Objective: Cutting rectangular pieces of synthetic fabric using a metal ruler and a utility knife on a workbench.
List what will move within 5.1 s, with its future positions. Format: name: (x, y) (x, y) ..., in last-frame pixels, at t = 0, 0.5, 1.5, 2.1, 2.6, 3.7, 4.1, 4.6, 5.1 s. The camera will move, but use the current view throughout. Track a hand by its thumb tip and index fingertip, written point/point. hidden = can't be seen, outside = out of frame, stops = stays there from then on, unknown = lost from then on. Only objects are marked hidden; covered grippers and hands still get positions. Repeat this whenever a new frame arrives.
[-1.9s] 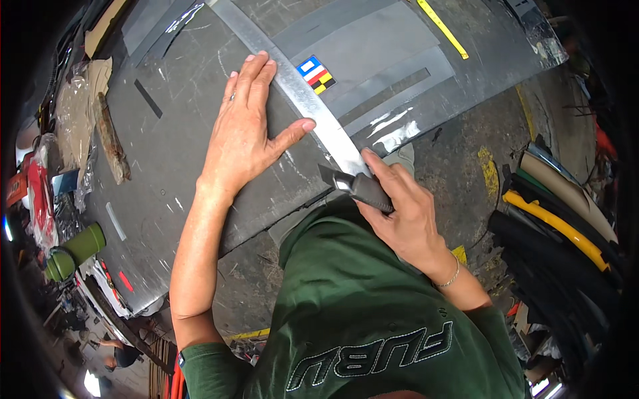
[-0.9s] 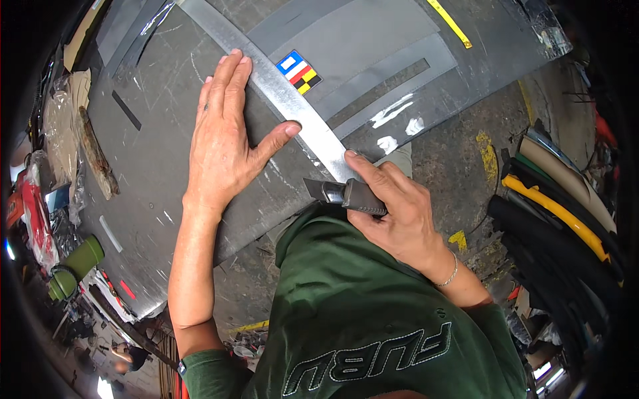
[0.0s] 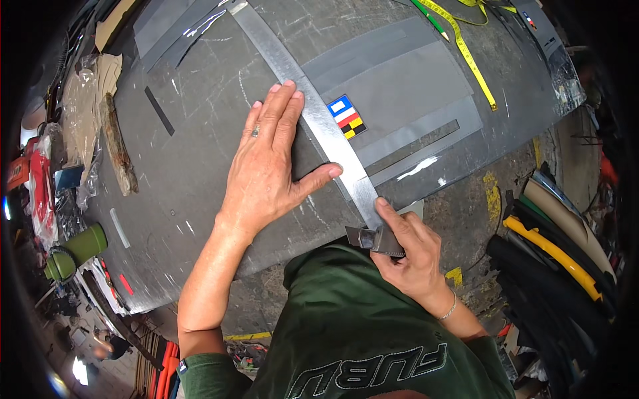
utility knife: (377, 240) (378, 243) (380, 240) (382, 238) (376, 239) (376, 238) (398, 222) (355, 111) (340, 103)
left hand: (340, 172)/(302, 93) (342, 175)/(303, 95) (347, 168)/(313, 108) (342, 165)/(312, 105) (346, 169)/(310, 101) (341, 165)/(310, 100) (342, 163)/(314, 99) (347, 162)/(317, 97) (346, 166)/(320, 99)
right hand: (385, 246)/(383, 199) (385, 247)/(384, 201) (387, 243)/(385, 199) (388, 243)/(386, 198) (381, 246)/(385, 197) (378, 250)/(385, 195) (400, 238)/(405, 195) (384, 154)/(368, 97) (371, 149)/(348, 92)

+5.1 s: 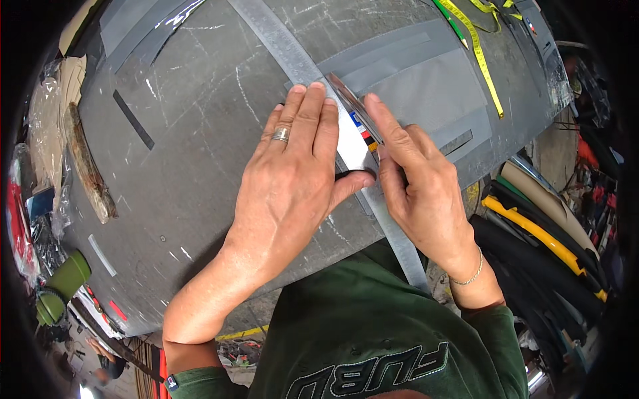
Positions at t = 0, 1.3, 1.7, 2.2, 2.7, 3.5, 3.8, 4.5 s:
long metal ruler: (349, 140) (349, 145) (351, 148) (372, 174) (364, 163) (357, 151) stops
utility knife: (359, 110) (361, 109) (367, 114) (475, 49) (313, 37) (318, 54) (319, 56) (324, 67)
right hand: (389, 159)/(372, 99) (401, 156)/(366, 95) (398, 143)/(372, 86) (481, 35)/(470, 43) outside outside outside outside

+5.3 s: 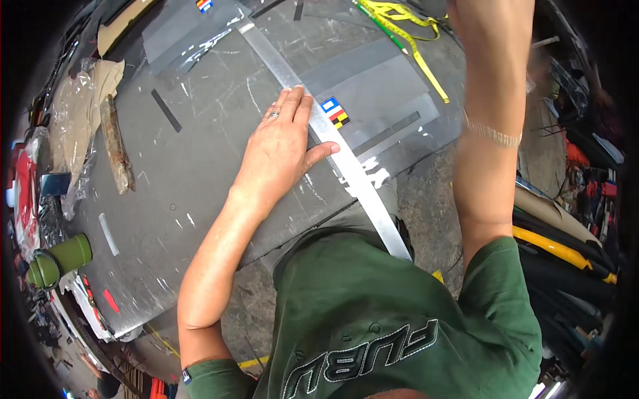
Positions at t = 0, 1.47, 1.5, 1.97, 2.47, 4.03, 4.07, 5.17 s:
long metal ruler: (329, 135) (406, 94) (408, 108) (408, 108) (408, 108) (410, 70) (413, 71) (403, 97)
utility knife: hidden (416, 62) (430, 89) (430, 89) (430, 89) (428, 87) (430, 94) (433, 175)
gray slotted fabric panel with flag patch: (371, 102) (292, 165) (291, 166) (301, 167) (299, 168) (302, 156) (303, 153) (305, 139)
left hand: (335, 148)/(307, 99) (234, 146)/(214, 112) (234, 145)/(212, 112) (238, 128)/(230, 124) (232, 128)/(233, 119) (309, 146)/(288, 111) (317, 151)/(294, 113) (322, 128)/(291, 80)

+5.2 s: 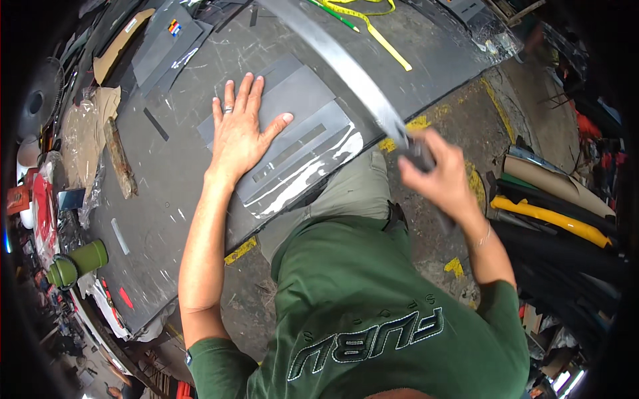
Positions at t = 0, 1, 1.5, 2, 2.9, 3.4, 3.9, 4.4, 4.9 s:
long metal ruler: (349, 72) (334, 111) (334, 118) (334, 119) (333, 114) (333, 114) (335, 114) (336, 118) (332, 118)
utility knife: (415, 152) (386, 157) (386, 161) (386, 161) (392, 168) (393, 168) (392, 161) (355, 98) (330, 83)
left hand: (292, 118)/(260, 79) (313, 107)/(282, 61) unknown
right hand: (405, 165)/(412, 137) (368, 159)/(371, 165) (366, 161)/(370, 166) (367, 158)/(370, 166) (368, 161)/(373, 167) (369, 161)/(372, 167) (369, 160)/(378, 160) (367, 116)/(359, 78) (347, 104)/(331, 68)

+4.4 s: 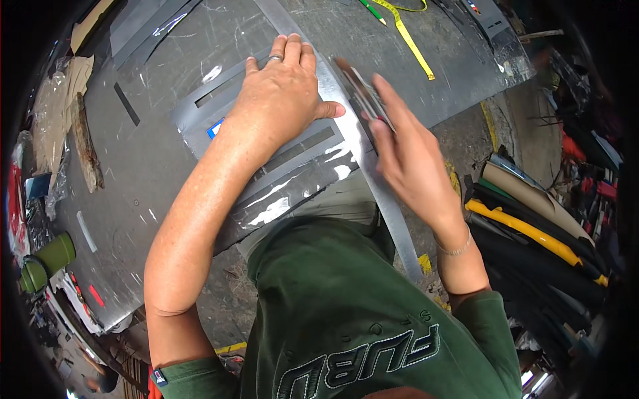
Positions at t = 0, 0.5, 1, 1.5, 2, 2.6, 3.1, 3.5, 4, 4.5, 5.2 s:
long metal ruler: (346, 122) (344, 121) (341, 125) (353, 128) (407, 110) (416, 110) stops
utility knife: (365, 98) (337, 75) (353, 108) (408, 194) (450, 135) (461, 115) (451, 85) (498, 157) (486, 24) (467, 8) (599, 124)
gray slotted fabric panel with flag patch: (270, 125) (270, 125) (270, 125) (270, 125) (266, 132) (293, 133) (357, 146) (365, 116) (384, 114) (357, 119) (471, 71)
gray slotted fabric panel with flag patch: hidden hidden hidden hidden (502, 20) (502, 20) (502, 20) (502, 20) (509, 17) (500, 9) (582, 89)
left hand: (344, 110)/(307, 42) (342, 110)/(309, 43) (363, 114)/(337, 29) (327, 104)/(299, 43) (253, 110)/(226, 42) (280, 91)/(266, 68) (339, 71)/(327, 74) (360, 36)/(347, 38) (392, 41)/(383, 43) (339, 47)/(336, 47) (516, 22)/(498, 19)
right hand: (381, 124)/(380, 79) (358, 104)/(347, 59) (378, 144)/(363, 92) (382, 224)/(411, 194) (437, 144)/(456, 147) (450, 116)/(467, 105) (428, 101)/(427, 90) (493, 153)/(501, 154) (482, 36)/(495, 32) (481, 28)/(481, 15) (602, 108)/(602, 106)

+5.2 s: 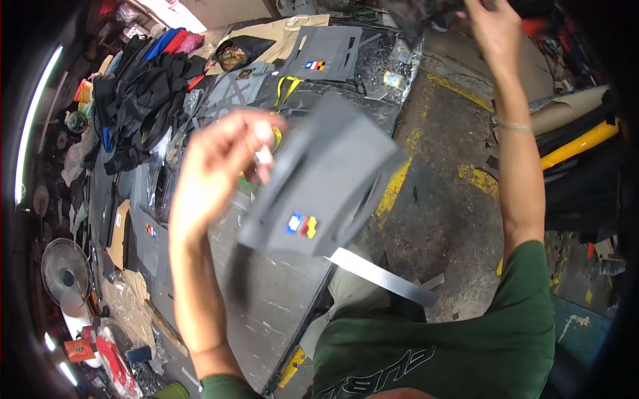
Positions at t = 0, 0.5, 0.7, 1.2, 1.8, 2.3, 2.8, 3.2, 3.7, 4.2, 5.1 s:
long metal ruler: (329, 253) (329, 253) (329, 253) (329, 253) (315, 230) (298, 266) stops
utility knife: (487, 5) (519, 91) (439, 100) (343, 309) (399, 278) (363, 286) (342, 261) (340, 263) (343, 268) (342, 263) (340, 264)
gray slotted fabric panel with flag patch: (321, 180) (327, 57) (327, 57) (327, 57) (327, 57) hidden hidden hidden hidden hidden hidden
gray slotted fabric panel with flag patch: (424, 15) (475, 125) (441, 113) (275, 278) (268, 291) (267, 294) (264, 289) stops
left hand: (273, 126)/(281, 125) (341, 103)/(322, 86) (325, 94)/(354, 100) (237, 298)/(206, 281) (296, 292)/(242, 253) (289, 280)/(237, 239) (278, 257)/(233, 228) stops
right hand: outside (496, 83)/(499, 75) (444, 141)/(435, 125) (356, 291)/(332, 292) (398, 286)/(381, 257) (359, 298)/(359, 276) (335, 278)/(341, 273) (329, 279)/(340, 278) stops

